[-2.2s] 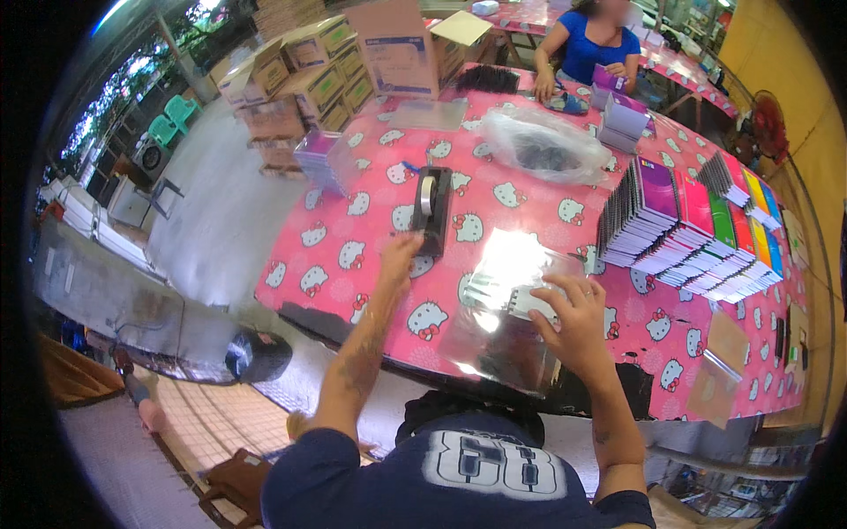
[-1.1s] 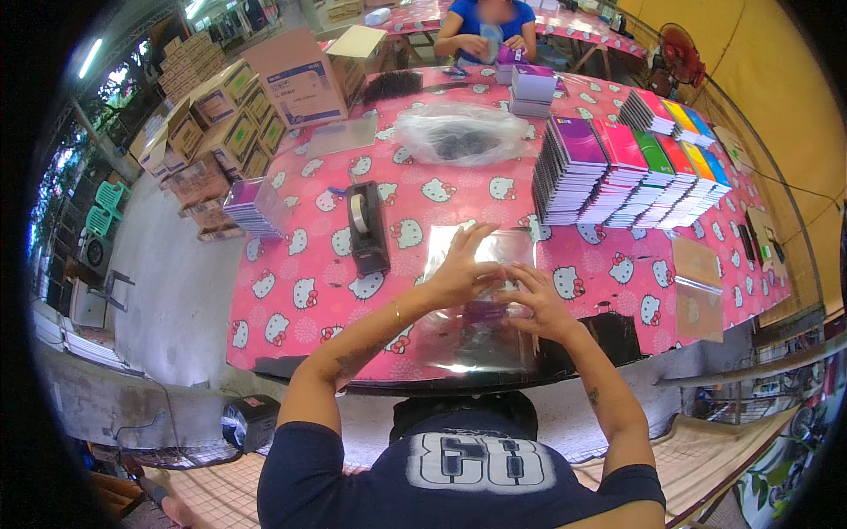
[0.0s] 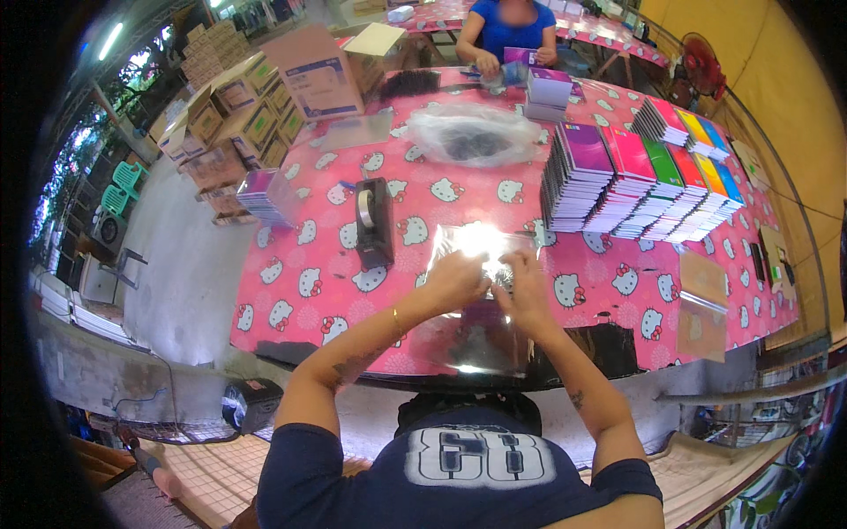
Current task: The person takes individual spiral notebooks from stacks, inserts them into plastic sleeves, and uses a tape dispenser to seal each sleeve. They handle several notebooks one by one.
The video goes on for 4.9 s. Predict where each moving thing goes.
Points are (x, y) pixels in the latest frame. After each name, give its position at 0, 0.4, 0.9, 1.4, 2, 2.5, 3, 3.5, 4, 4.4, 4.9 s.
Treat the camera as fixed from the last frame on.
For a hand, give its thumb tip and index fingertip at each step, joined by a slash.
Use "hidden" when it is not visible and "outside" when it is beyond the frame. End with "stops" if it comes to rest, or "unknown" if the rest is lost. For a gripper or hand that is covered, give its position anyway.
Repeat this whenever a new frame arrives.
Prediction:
plastic-wrapped notebook bundle: (492, 280) (483, 290) (485, 290) (481, 290) (489, 295) (491, 301) (490, 304) (496, 296) (491, 309) (492, 300) (492, 320)
left hand: (487, 284)/(483, 256) (365, 244)/(362, 244) (404, 248)/(401, 245) (481, 269)/(484, 271) (466, 324)/(449, 289) (368, 240)/(364, 237) (364, 254)/(359, 253) (464, 286)/(470, 281) (509, 293)/(523, 264) (485, 294)/(491, 277) (490, 310)/(495, 294)
right hand: (497, 288)/(504, 260) (493, 288)/(507, 262) (497, 291)/(511, 267) (490, 286)/(507, 260) (496, 308)/(495, 287) (509, 284)/(514, 266) (474, 307)/(481, 290) (492, 310)/(512, 281) (495, 338)/(491, 307) (502, 291)/(496, 281) (504, 316)/(499, 299)

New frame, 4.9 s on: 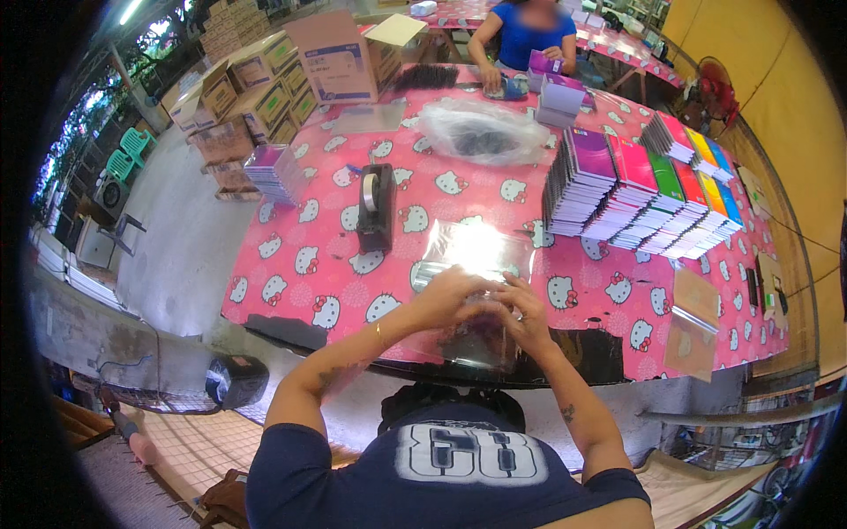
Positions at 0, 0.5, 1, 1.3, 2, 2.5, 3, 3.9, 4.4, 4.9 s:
plastic-wrapped notebook bundle: (484, 311) (486, 293) (486, 294) (479, 297) (490, 289) (421, 308) (273, 144) (401, 136) stops
blue spiral notebook: (729, 202) (729, 202) (729, 202) (729, 202) (729, 202) (729, 202) (729, 202) (729, 202) (745, 210) (650, 334)
yellow spiral notebook: (712, 194) (712, 194) (712, 194) (712, 194) (712, 194) (712, 194) (712, 194) (712, 194) (720, 190) (649, 341)
left hand: (483, 303)/(490, 287) (493, 280)/(485, 263) (368, 221)/(370, 224) (356, 245)/(353, 245) (476, 272)/(485, 271) (439, 328)/(412, 277) (284, 149)/(266, 152) (432, 163)/(427, 144) (706, 210)/(715, 193) (641, 317)/(624, 311)
right hand: (497, 311)/(494, 292) (498, 298)/(507, 277) (500, 294)/(508, 275) (496, 296)/(503, 276) (501, 299)/(521, 275) (462, 287)/(464, 272) (514, 291)/(531, 271) (642, 273)/(667, 257) (736, 235)/(742, 221) (640, 323)/(635, 317)

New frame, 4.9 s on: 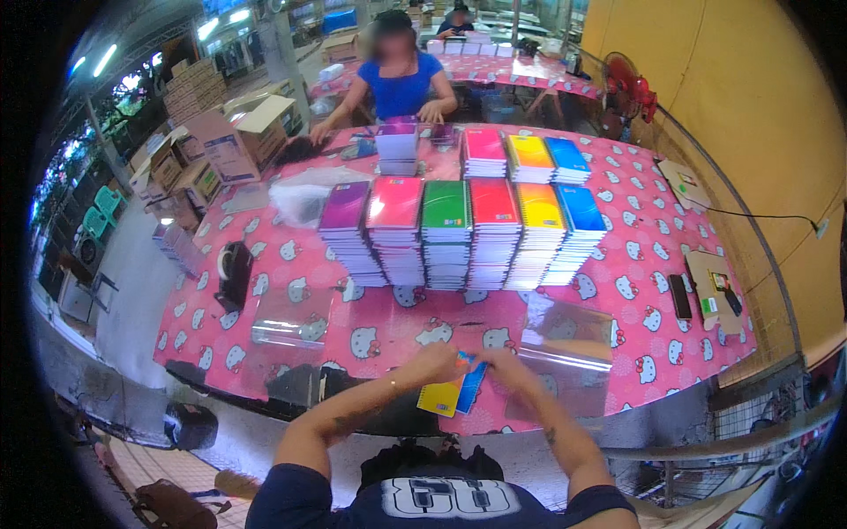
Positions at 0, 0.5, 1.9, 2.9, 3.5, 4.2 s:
red spiral notebook: (492, 201) (506, 250) (452, 414) hidden hidden hidden
green spiral notebook: (446, 205) (408, 216) (467, 386) hidden hidden hidden
yellow spiral notebook: (539, 205) (539, 205) (539, 205) (468, 384) (456, 360) (450, 362)
pink spiral notebook: hidden hidden (396, 209) (438, 385) (452, 389) (443, 389)
left hand: (467, 364)/(450, 358) (401, 240)/(397, 224) (444, 305)/(451, 290) (431, 369)/(426, 346) (340, 196)/(319, 192) (315, 208)/(309, 205)
right hand: (484, 369)/(475, 363) (529, 282)/(526, 265) (529, 269)/(529, 245) (481, 379)/(489, 359) (483, 378)/(492, 365) (468, 388)/(474, 373)

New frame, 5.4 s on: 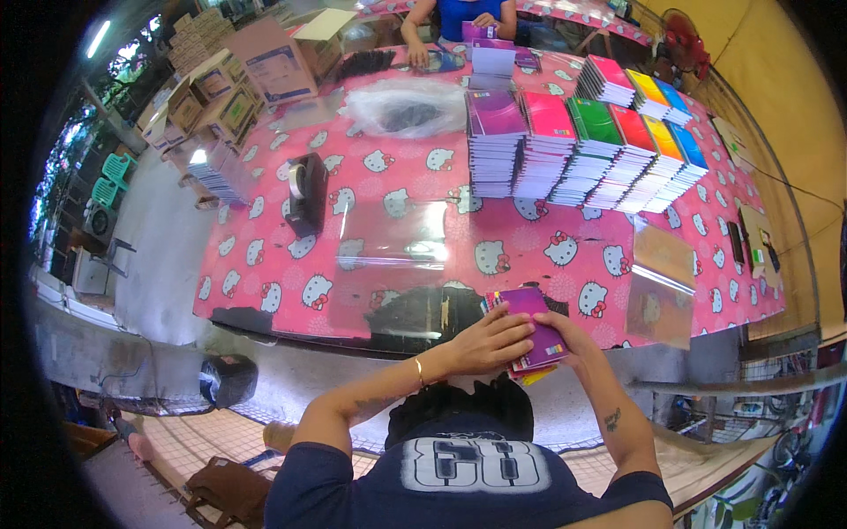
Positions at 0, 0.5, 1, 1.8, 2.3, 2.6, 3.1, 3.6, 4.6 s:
left hand: (507, 358)/(532, 336) (507, 335)/(503, 269) (509, 332)/(503, 269) (509, 304)/(527, 291) (496, 290)/(510, 279) (498, 290)/(527, 275) (511, 299)/(522, 281) (526, 343)/(525, 289) (539, 355)/(527, 291)
right hand: (543, 309)/(530, 310) (520, 339)/(558, 283) (512, 325)/(544, 283) (491, 327)/(533, 281) (492, 324)/(531, 280) (494, 321)/(529, 277) (492, 324)/(523, 278) (494, 336)/(518, 286) (500, 333)/(519, 299)

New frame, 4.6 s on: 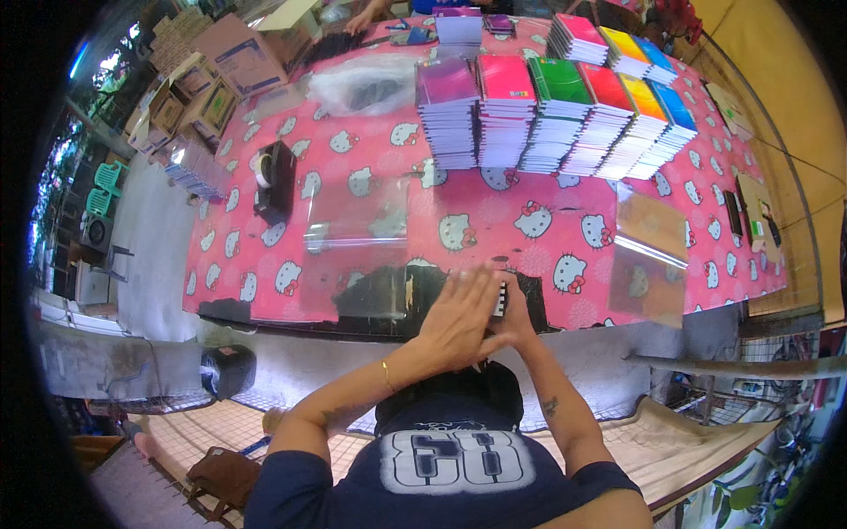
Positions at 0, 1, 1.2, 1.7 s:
blue spiral notebook: hidden (370, 256) (367, 233) (368, 232)
left hand: (508, 333)/(492, 264) (347, 242)/(356, 255) (349, 222)/(343, 242) (339, 225)/(341, 238)
right hand: (472, 308)/(491, 272) (396, 262)/(415, 238) (385, 239)/(408, 228) (389, 233)/(408, 227)

